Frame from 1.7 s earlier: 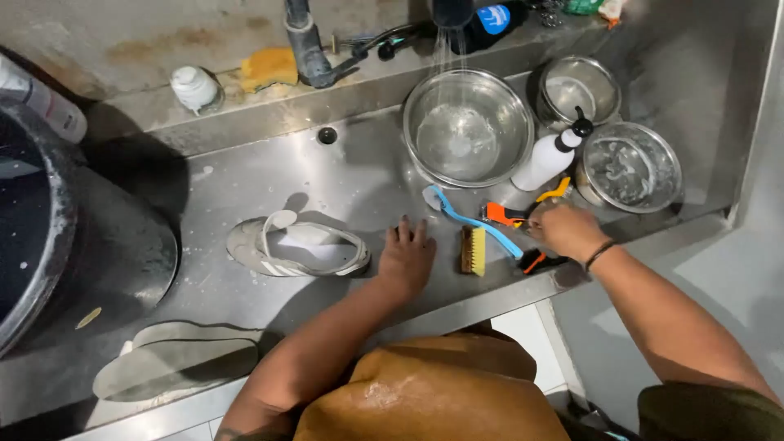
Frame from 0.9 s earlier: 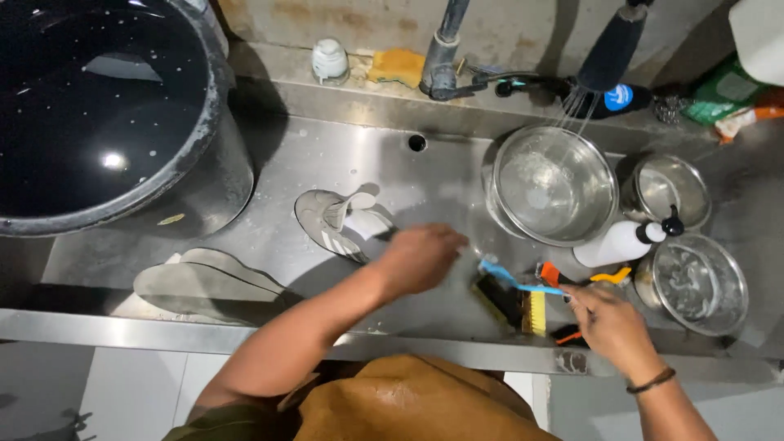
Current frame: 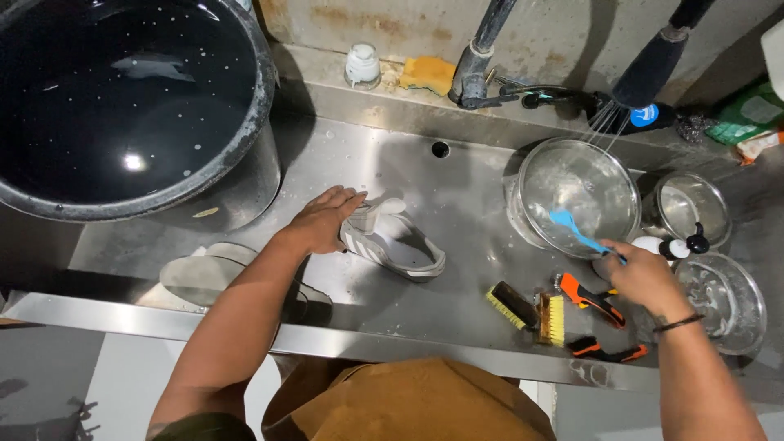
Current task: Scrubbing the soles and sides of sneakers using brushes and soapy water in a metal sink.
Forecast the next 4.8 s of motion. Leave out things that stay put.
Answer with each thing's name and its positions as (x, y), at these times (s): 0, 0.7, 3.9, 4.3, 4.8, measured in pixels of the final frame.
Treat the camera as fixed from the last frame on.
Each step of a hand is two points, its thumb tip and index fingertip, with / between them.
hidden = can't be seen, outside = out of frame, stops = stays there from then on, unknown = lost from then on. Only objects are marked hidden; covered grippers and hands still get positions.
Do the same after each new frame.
grey sneaker with white stripes: (387, 241) (393, 250) (404, 254) stops
blue long-handled brush: (588, 240) hidden (474, 273) (474, 273) (452, 263)
left hand: (341, 249)/(363, 195) (374, 267)/(386, 218) (375, 266)/(393, 215) stops
right hand: (612, 258)/(599, 246) (432, 271)/(432, 272) (402, 359)/(412, 345) (487, 236)/(487, 246) (475, 276)/(456, 259)

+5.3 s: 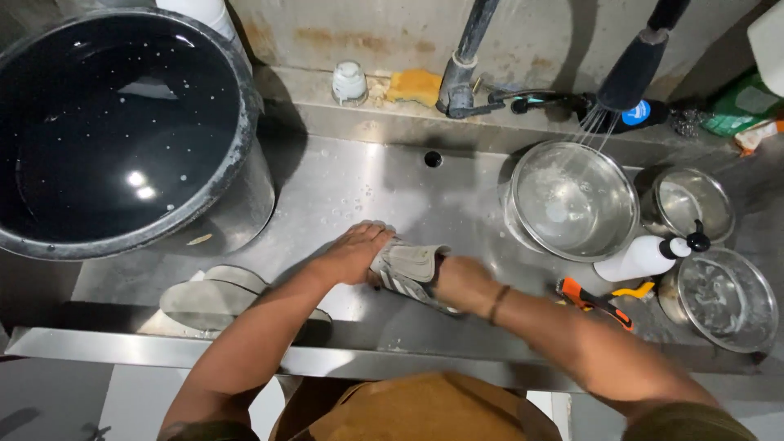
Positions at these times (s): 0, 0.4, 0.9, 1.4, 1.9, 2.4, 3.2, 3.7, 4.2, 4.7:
grey sneaker with white stripes: (407, 269) (400, 266) (407, 269) (398, 261) (400, 269) (404, 270) (406, 271) (407, 269) (400, 245) (409, 263)
blue long-handled brush: hidden hidden hidden hidden hidden (447, 292) (451, 298) (456, 287) (526, 251) (468, 265)
left hand: (383, 285)/(394, 234) (379, 283)/(390, 232) (378, 282)/(388, 231) (376, 282)/(384, 229) (375, 281)/(386, 230) (371, 279)/(385, 233) (370, 278)/(386, 230) (370, 278)/(384, 229) (371, 288)/(357, 260) (417, 236)/(420, 218)
right hand: (425, 267)/(422, 277) (456, 277)/(450, 282) (443, 268)/(441, 277) (440, 273)/(443, 278) (450, 282)/(444, 284) (470, 297)/(457, 297) (469, 293)/(459, 296) (476, 288)/(465, 291) (554, 278)/(533, 263) (479, 293)/(478, 267)

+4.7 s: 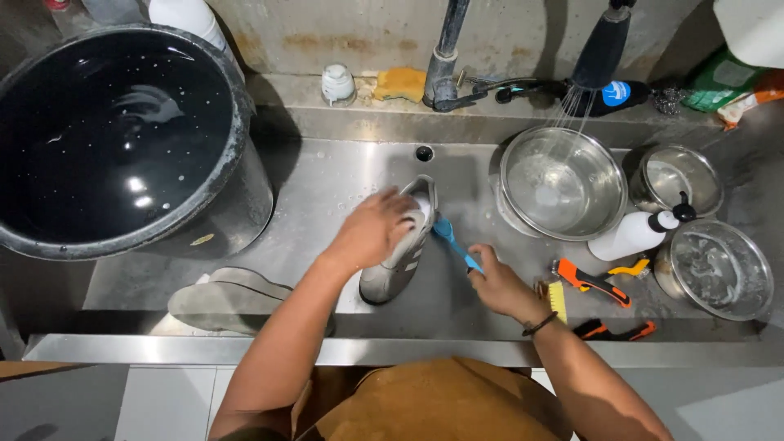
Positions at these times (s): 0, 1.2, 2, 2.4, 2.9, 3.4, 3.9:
grey sneaker with white stripes: (402, 249) (390, 229) stops
blue long-handled brush: (461, 250) (454, 234) (471, 287) stops
left hand: (408, 223)/(410, 206) (438, 239)/(437, 221) (474, 228)/(470, 226) (466, 203)/(467, 206) (466, 211)/(467, 214) (472, 209)/(470, 213) (489, 224)/(483, 225)
right hand: (474, 277)/(471, 252) (469, 260)/(461, 240) (413, 185)/(407, 186) (414, 180)/(413, 195) (413, 164)/(414, 175) (413, 188)/(414, 200) (410, 190)/(415, 201)

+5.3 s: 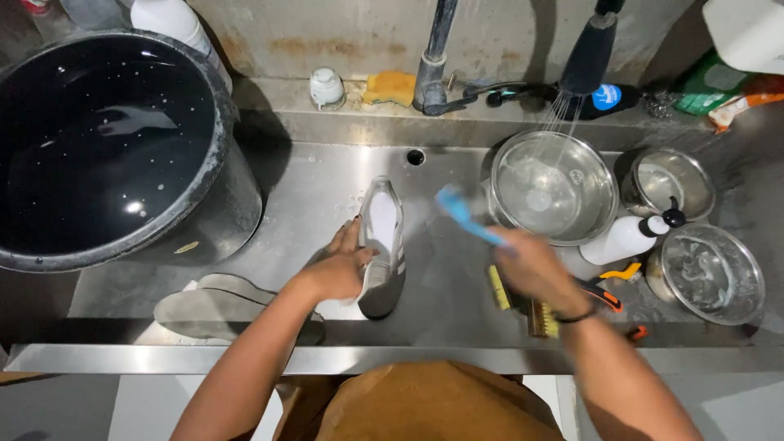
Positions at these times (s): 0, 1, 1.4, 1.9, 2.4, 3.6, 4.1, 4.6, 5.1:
grey sneaker with white stripes: (381, 245) (383, 258) (387, 261) (378, 248) (390, 257) (373, 246) (370, 238) (361, 235) (359, 231)
blue long-handled brush: (479, 229) (401, 260) (402, 250) (378, 231) (403, 243) (416, 262) (376, 263) (383, 252) (390, 240)
left hand: (369, 286)/(368, 249) (399, 293)/(376, 282) (405, 297)/(377, 282) (406, 299)/(375, 275) (409, 296)/(379, 269) (352, 249)/(350, 224) (352, 263)/(351, 223) (339, 272)/(340, 226) (339, 270)/(333, 224)
right hand: (502, 253)/(490, 231) (412, 275)/(416, 271) (415, 268)/(413, 265) (395, 254)/(395, 248) (407, 258)/(395, 245) (443, 274)/(429, 265) (389, 257)/(391, 261) (364, 268)/(374, 270) (396, 249)/(403, 252)

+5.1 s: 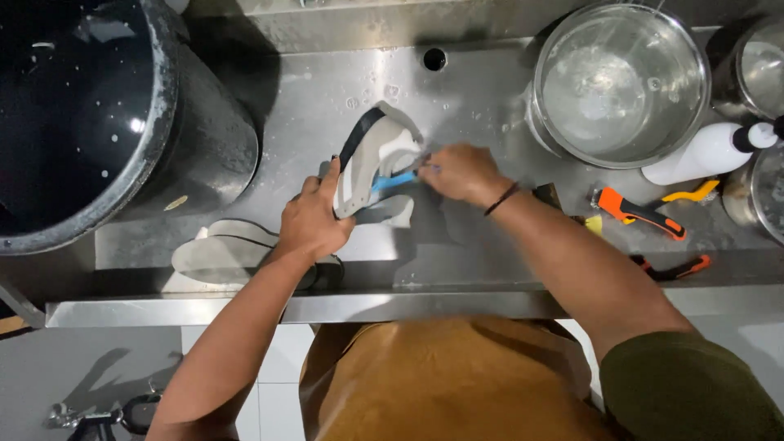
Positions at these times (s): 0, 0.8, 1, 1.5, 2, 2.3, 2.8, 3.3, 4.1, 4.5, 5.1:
blue long-handled brush: (403, 178) (376, 216) (421, 176) (382, 206) (419, 161) (434, 167) (602, 137) (372, 167) (376, 191) (400, 163) (394, 206)
left hand: (348, 216)/(337, 162) (358, 213)/(341, 159) (355, 206)/(334, 157) (351, 204)/(328, 155) (347, 196)/(324, 151) (349, 197)/(341, 140) (371, 214)/(379, 170) (347, 198)/(350, 167) (336, 199)/(342, 170) (348, 201)/(361, 173) (350, 202)/(364, 174)
right hand: (412, 185)/(421, 187) (394, 206)/(400, 213) (435, 176)/(440, 187) (405, 202)/(408, 208) (435, 166)/(434, 168) (454, 184)/(451, 183) (619, 154)/(603, 131) (398, 178)/(393, 173) (394, 191)/(399, 190) (402, 179)/(416, 188) (416, 216)/(409, 211)

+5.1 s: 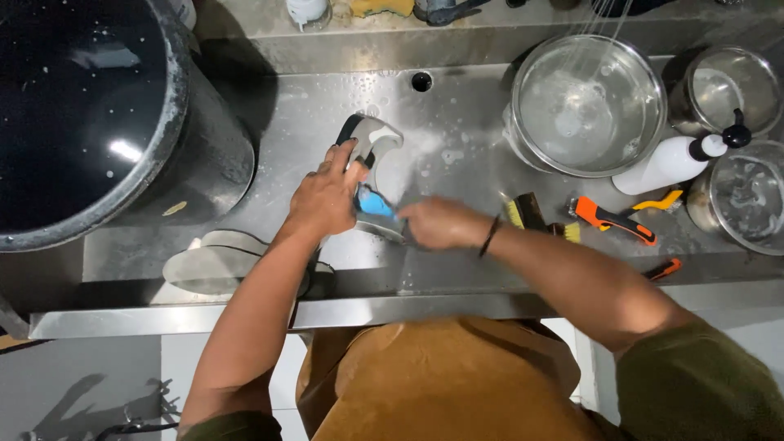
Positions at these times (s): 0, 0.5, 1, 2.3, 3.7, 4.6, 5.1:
grey sneaker with white stripes: (363, 172) (360, 172) (363, 170) (370, 174) (373, 171) (352, 182) (384, 144)
blue long-handled brush: (387, 211) (391, 153) (371, 208) (392, 204) (382, 197) (588, 149) hidden
left hand: (346, 206)/(359, 178) (336, 201)/(347, 172) (342, 204)/(354, 178) (350, 206)/(368, 185) (352, 208)/(378, 181) (303, 247)/(297, 193) (368, 112)/(381, 57)
right hand: (409, 220)/(401, 216) (404, 190)/(406, 189) (391, 222)/(391, 226) (413, 223)/(414, 223) (399, 216)/(400, 217) (595, 163)/(580, 150) (447, 198)/(440, 201)

